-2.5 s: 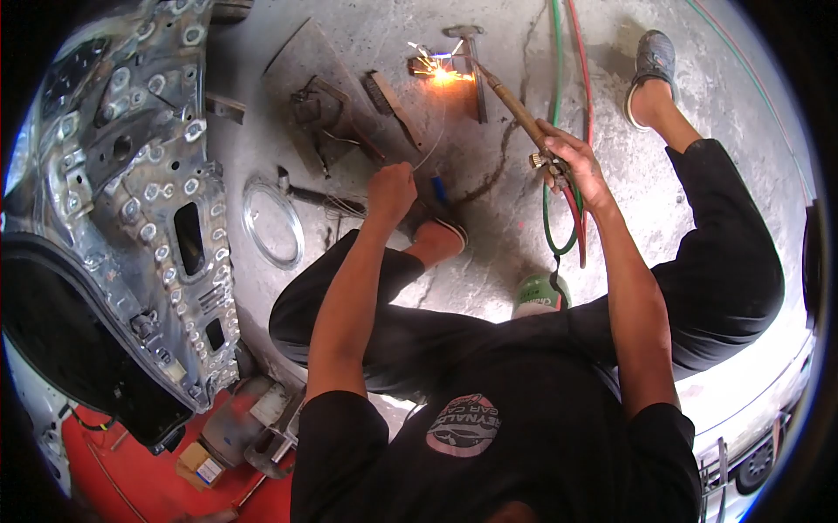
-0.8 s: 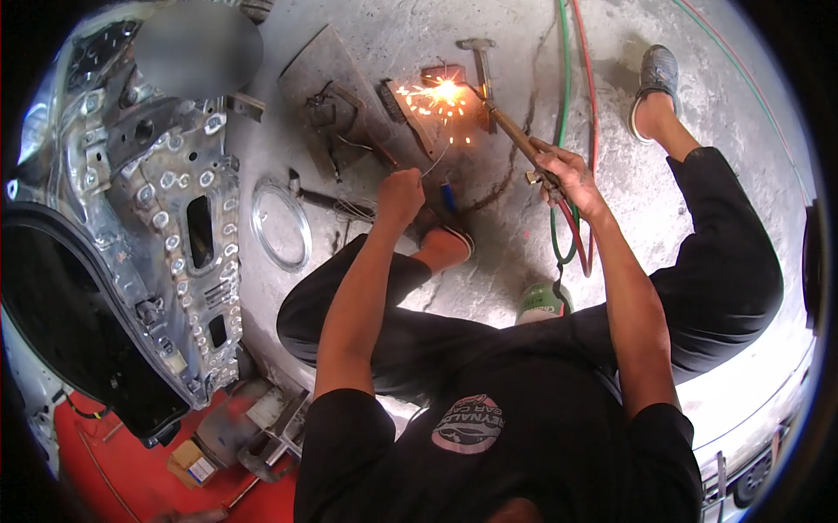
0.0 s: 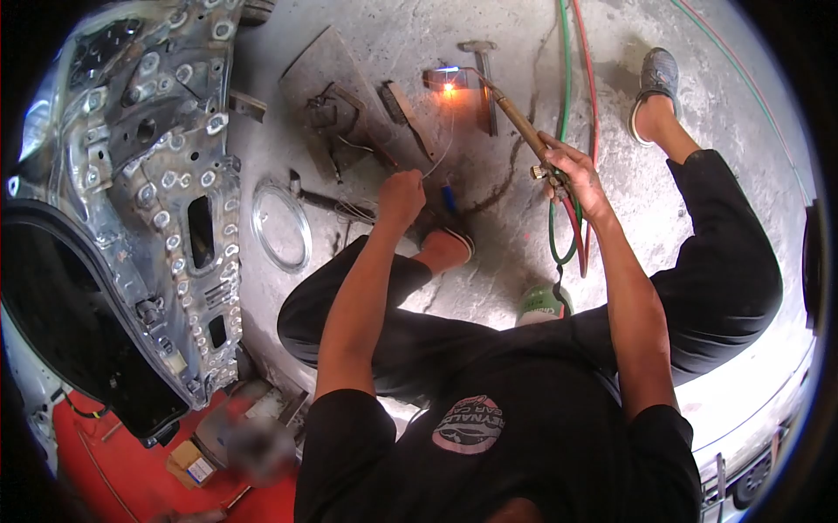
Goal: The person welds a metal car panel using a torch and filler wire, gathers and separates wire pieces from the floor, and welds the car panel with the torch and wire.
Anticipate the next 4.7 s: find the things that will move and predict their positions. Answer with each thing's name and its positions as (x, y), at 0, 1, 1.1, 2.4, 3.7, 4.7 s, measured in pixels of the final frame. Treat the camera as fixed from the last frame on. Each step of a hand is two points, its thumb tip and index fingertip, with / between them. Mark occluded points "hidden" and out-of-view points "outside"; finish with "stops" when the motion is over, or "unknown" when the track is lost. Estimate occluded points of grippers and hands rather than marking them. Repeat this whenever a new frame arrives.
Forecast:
brass gas welding torch: (526, 131) (420, 88) (388, 96) (307, 125) stops
thin filler wire: (450, 140) (298, 168) (272, 180) (258, 153) (267, 148) (268, 145)
left hand: (417, 182)/(416, 184) (278, 264)/(278, 255) (269, 270)/(269, 261) (268, 258)/(268, 249) (270, 246)/(270, 237) (270, 246)/(270, 238)
right hand: (550, 150)/(540, 138) (489, 156)/(475, 100) (465, 162)/(449, 100) (351, 180)/(339, 132) (347, 176)/(334, 129) (347, 174)/(336, 129)

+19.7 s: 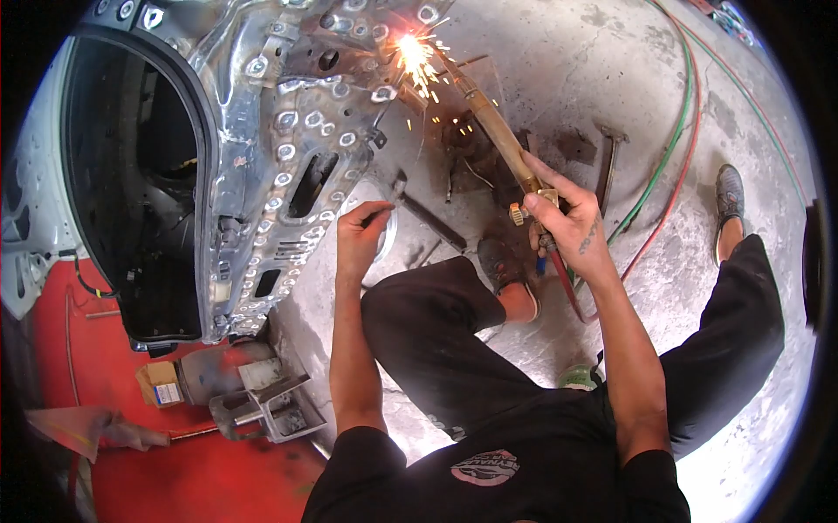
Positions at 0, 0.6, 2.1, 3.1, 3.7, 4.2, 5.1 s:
brass gas welding torch: (504, 137) (504, 137) (503, 138) (504, 137) (505, 138) (527, 145) (524, 143)
left hand: (389, 214)/(392, 207) (389, 212)/(392, 206) (388, 213)/(392, 205) (390, 209)/(394, 200) (391, 209)/(395, 201) (388, 210)/(392, 204) (414, 174)/(423, 168)
right hand: (528, 201)/(524, 162) (528, 201)/(522, 162) (527, 202)/(523, 161) (528, 200)/(524, 158) (528, 200)/(523, 158) (548, 214)/(549, 163) (564, 228)/(562, 161)

